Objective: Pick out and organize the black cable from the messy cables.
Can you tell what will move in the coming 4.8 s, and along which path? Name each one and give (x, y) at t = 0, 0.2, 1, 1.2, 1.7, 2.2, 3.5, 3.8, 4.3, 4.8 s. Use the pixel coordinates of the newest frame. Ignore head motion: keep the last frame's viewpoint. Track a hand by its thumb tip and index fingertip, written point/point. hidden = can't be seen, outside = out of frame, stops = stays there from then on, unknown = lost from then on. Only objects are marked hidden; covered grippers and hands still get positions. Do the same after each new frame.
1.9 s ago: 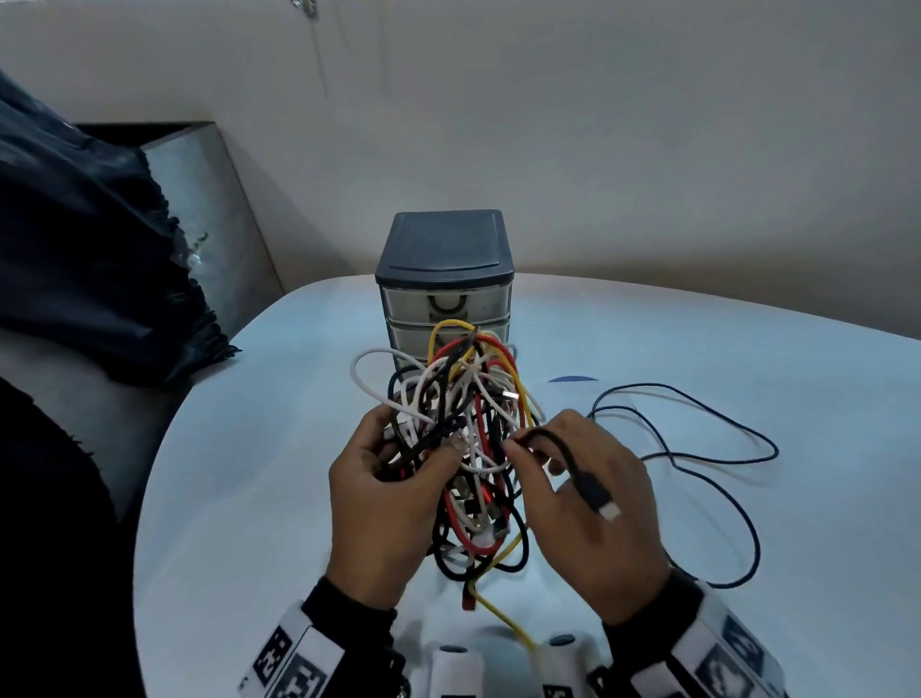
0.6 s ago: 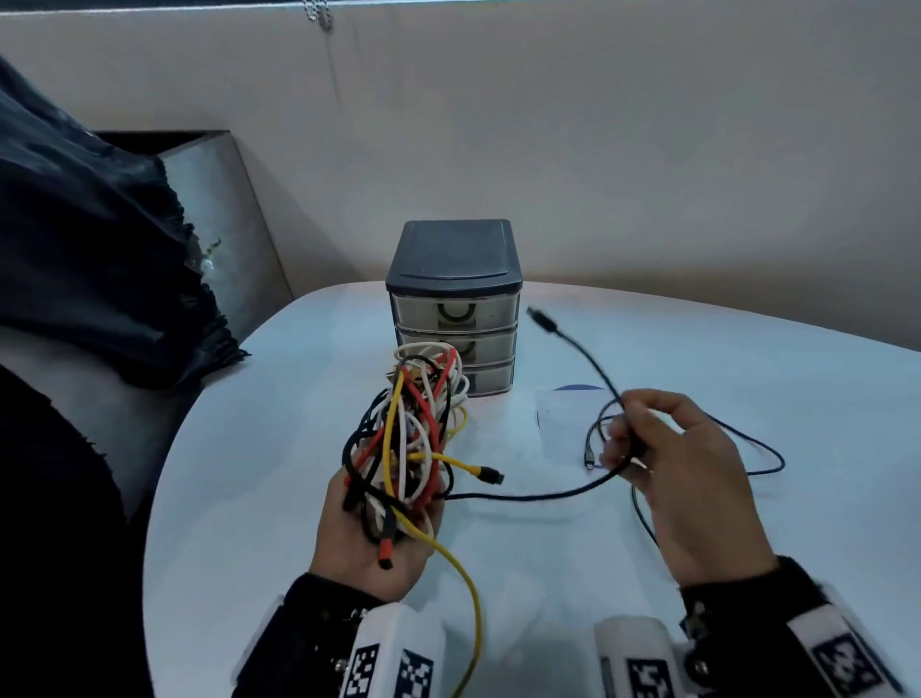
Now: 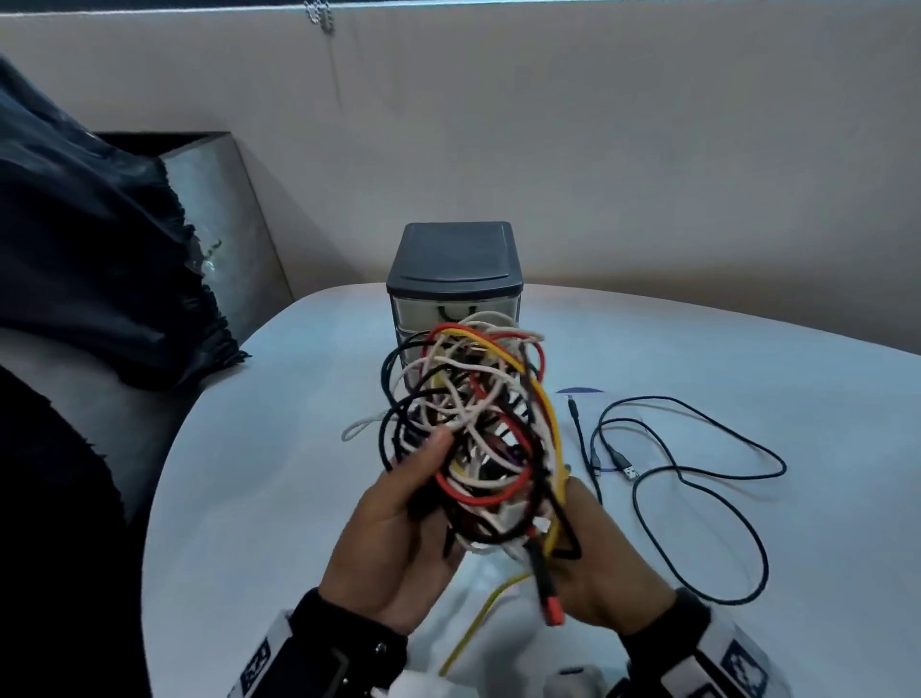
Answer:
tangled bundle of colored cables: hidden hidden (490, 455) (532, 472) (569, 449) (477, 450) (466, 427) (465, 430) (476, 439) (465, 450)
thick black cable: hidden hidden hidden hidden (486, 486) hidden (578, 501) (563, 499) (574, 414) (551, 415)

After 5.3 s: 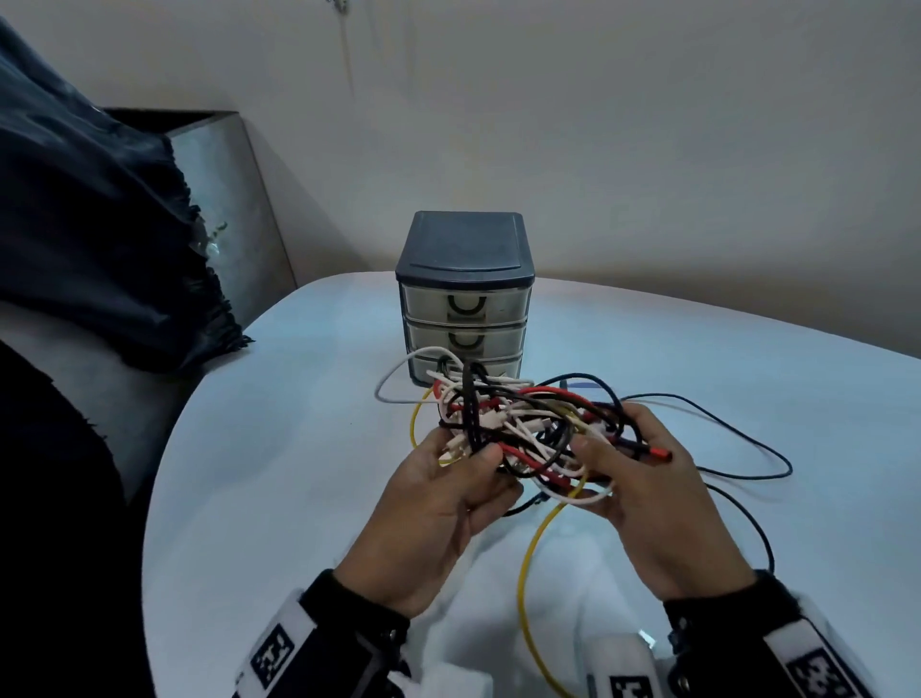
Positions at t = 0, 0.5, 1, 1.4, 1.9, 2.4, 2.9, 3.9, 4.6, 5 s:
tangled bundle of colored cables: (518, 427) (516, 433) (482, 436) (426, 414) (436, 403) (419, 401) (407, 413) (455, 412) (478, 421) (483, 408)
thick black cable: (604, 389) (573, 370) (574, 419) (596, 407) (666, 379) (707, 352) (735, 300) (557, 436) (707, 509) (717, 505)
left hand: (498, 453)/(503, 422) (487, 453)/(501, 431) (457, 439)/(489, 427) (402, 393)/(416, 377) (426, 417)/(434, 391) (408, 415)/(414, 392) (404, 423)/(402, 397) (422, 432)/(434, 397) (463, 420)/(505, 418) (451, 408)/(510, 401)
right hand: (569, 443)/(574, 416) (564, 435)/(565, 402) (552, 464)/(534, 449) (619, 414)/(642, 466) (554, 440)/(533, 449) (595, 422)/(570, 420) (753, 374)/(734, 393) (570, 446)/(561, 451) (484, 495)/(482, 497) (495, 485)/(493, 498)

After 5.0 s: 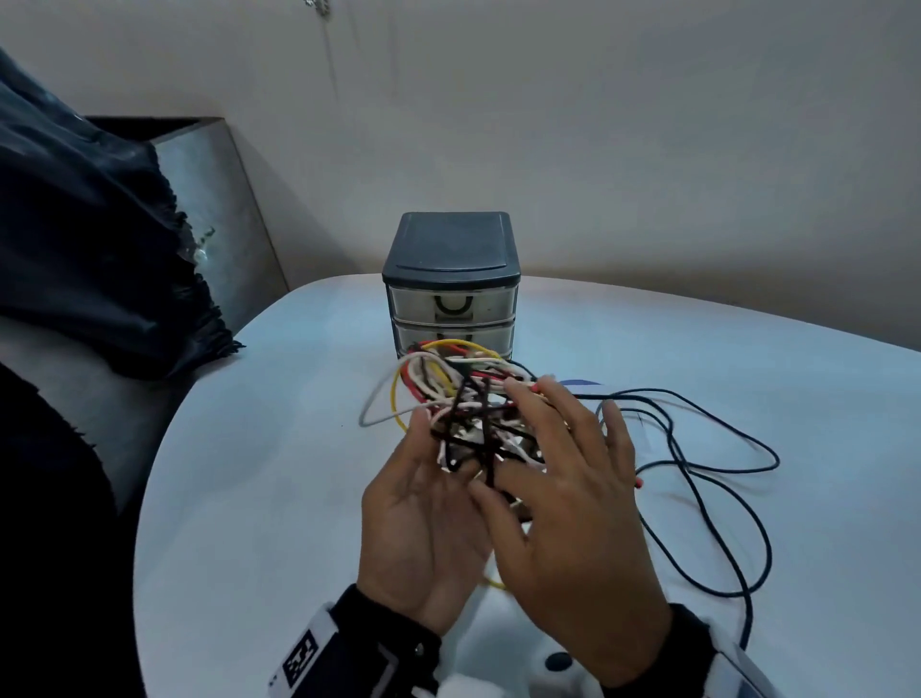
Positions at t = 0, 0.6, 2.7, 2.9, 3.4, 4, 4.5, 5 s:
tangled bundle of colored cables: (468, 407) (354, 398) (329, 381) (359, 397) (410, 405) (462, 430) (462, 420) (515, 447)
thick black cable: (698, 496) (571, 438) (510, 566) (501, 586) (518, 460) (517, 445) (526, 448) (586, 409)
left hand: (435, 408)/(495, 400) (364, 402)/(361, 400) (377, 405)/(350, 384) (412, 425)/(368, 381) (455, 453)/(415, 379) (500, 501)/(460, 411) (491, 495)/(416, 396) (482, 517)/(507, 427)
right hand: (480, 483)/(479, 496) (575, 443)/(609, 477) (549, 409)/(542, 400) (473, 484)/(458, 467) (506, 460)/(495, 443) (533, 450)/(514, 447) (535, 456)/(524, 455) (554, 450)/(537, 438)

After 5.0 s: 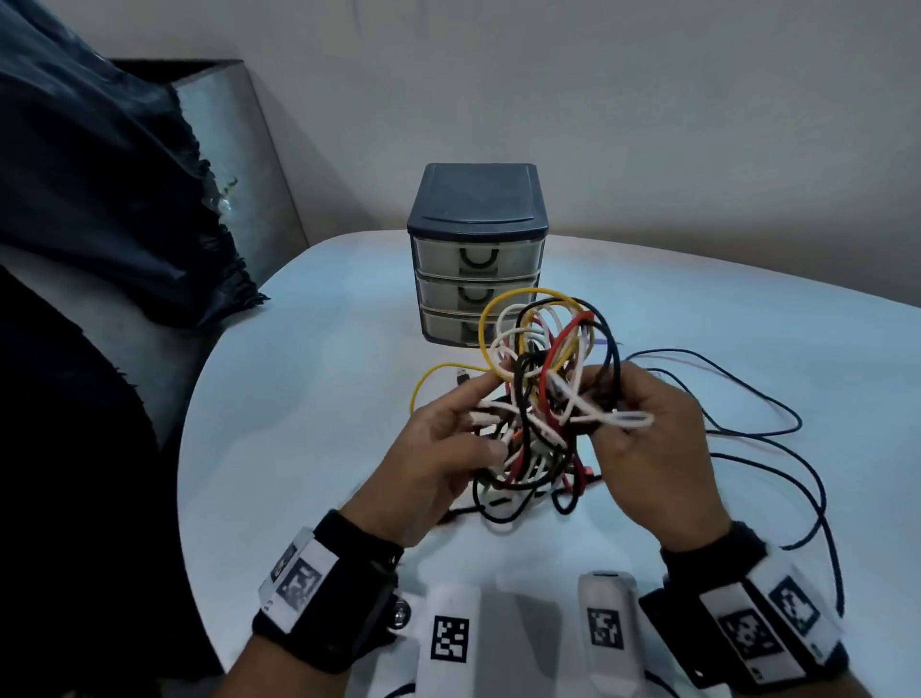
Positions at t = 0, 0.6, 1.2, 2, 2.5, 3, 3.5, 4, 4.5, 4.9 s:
tangled bundle of colored cables: (540, 396) (524, 355) (524, 388) (535, 351) (494, 358) (547, 380) (525, 377) (539, 411) (521, 408) (520, 406)
thick black cable: (613, 360) (809, 534) (563, 430) (556, 415) (577, 518) (563, 525) (673, 283) (588, 647) (674, 341) (881, 463)
left hand: (507, 458)/(533, 375) (510, 425)/(491, 346) (530, 439)/(528, 403) (495, 423)/(529, 381) (458, 423)/(487, 377) (504, 448)/(536, 414) (483, 444)/(513, 412) (492, 465)/(525, 442) (483, 430)/(519, 398) (499, 454)/(521, 453)
right hand: (577, 401)/(561, 388) (514, 430)/(511, 427) (540, 378)/(534, 433) (518, 404)/(541, 427) (705, 350)/(702, 301) (578, 382)/(582, 393) (657, 368)/(650, 311) (566, 419)/(575, 397) (663, 359)/(666, 307) (566, 432)/(544, 399)

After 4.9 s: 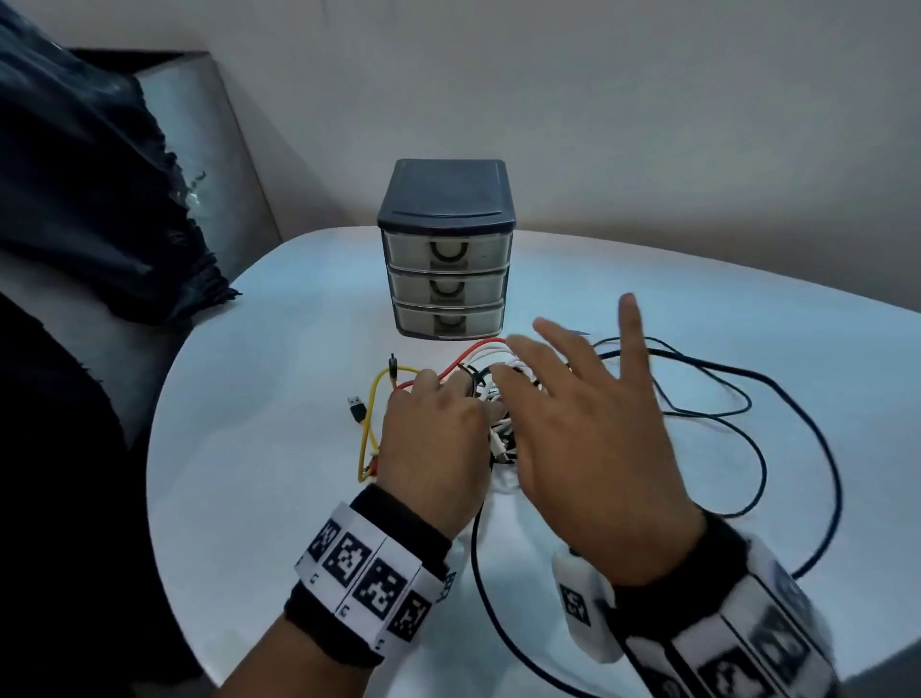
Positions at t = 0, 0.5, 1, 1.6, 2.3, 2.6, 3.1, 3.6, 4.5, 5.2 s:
tangled bundle of colored cables: (489, 391) (512, 419) (511, 387) (522, 403) (417, 300) (465, 317) (480, 322) (440, 324) (458, 350) (491, 408)
thick black cable: (813, 432) (516, 604) (550, 356) (652, 264) (553, 454) (768, 436) (569, 480) (591, 332) (602, 482) (540, 558)
left hand: (469, 438)/(491, 437) (519, 465)/(501, 425) (476, 443)/(486, 435) (491, 441)/(489, 431) (430, 335)/(426, 323) (474, 372)/(474, 345) (469, 390)/(480, 366) (428, 370)/(428, 366) (423, 392)/(436, 385) (509, 443)/(473, 425)
right hand: (530, 412)/(510, 382) (543, 382)/(550, 398) (585, 358)/(566, 338) (707, 269)/(684, 271) (511, 387)/(498, 387) (534, 365)/(514, 369) (545, 290)/(546, 323) (607, 313)/(599, 366) (664, 343)/(690, 278) (551, 368)/(560, 383)

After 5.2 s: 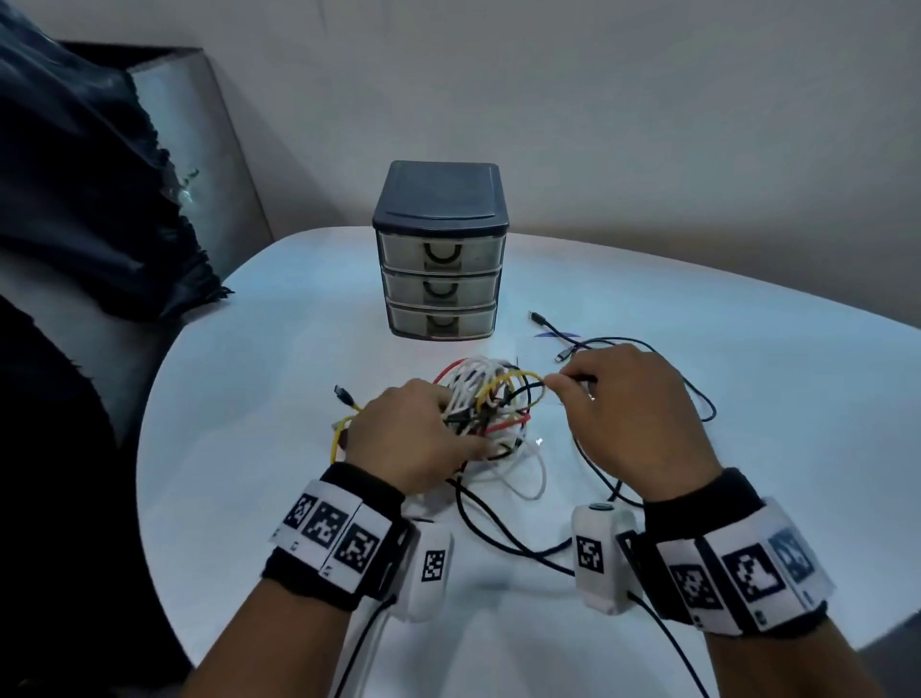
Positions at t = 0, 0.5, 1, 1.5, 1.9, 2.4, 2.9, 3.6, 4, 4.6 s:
tangled bundle of colored cables: (485, 407) (380, 330) (467, 321) (428, 276) (363, 250) (386, 251) (395, 273) (402, 299) (402, 366) (442, 407)
thick black cable: (532, 553) (713, 286) (730, 399) (800, 103) (797, 361) (690, 379) (485, 369) (733, 432) (698, 417) (669, 413)
left hand: (502, 441)/(467, 424) (399, 354)/(377, 365) (487, 360)/(461, 358) (452, 308)/(424, 310) (393, 268)/(379, 280) (409, 231)/(401, 255) (389, 233)/(388, 252) (353, 289)/(394, 290) (356, 345)/(365, 357) (392, 348)/(441, 359)
right hand: (544, 368)/(553, 383) (850, 286)/(818, 315) (530, 328)/(546, 284) (868, 68)/(844, 130) outside/(901, 215) (468, 342)/(480, 387) (498, 374)/(506, 420) (416, 405)/(463, 435) (492, 361)/(492, 352) (498, 362)/(492, 387)

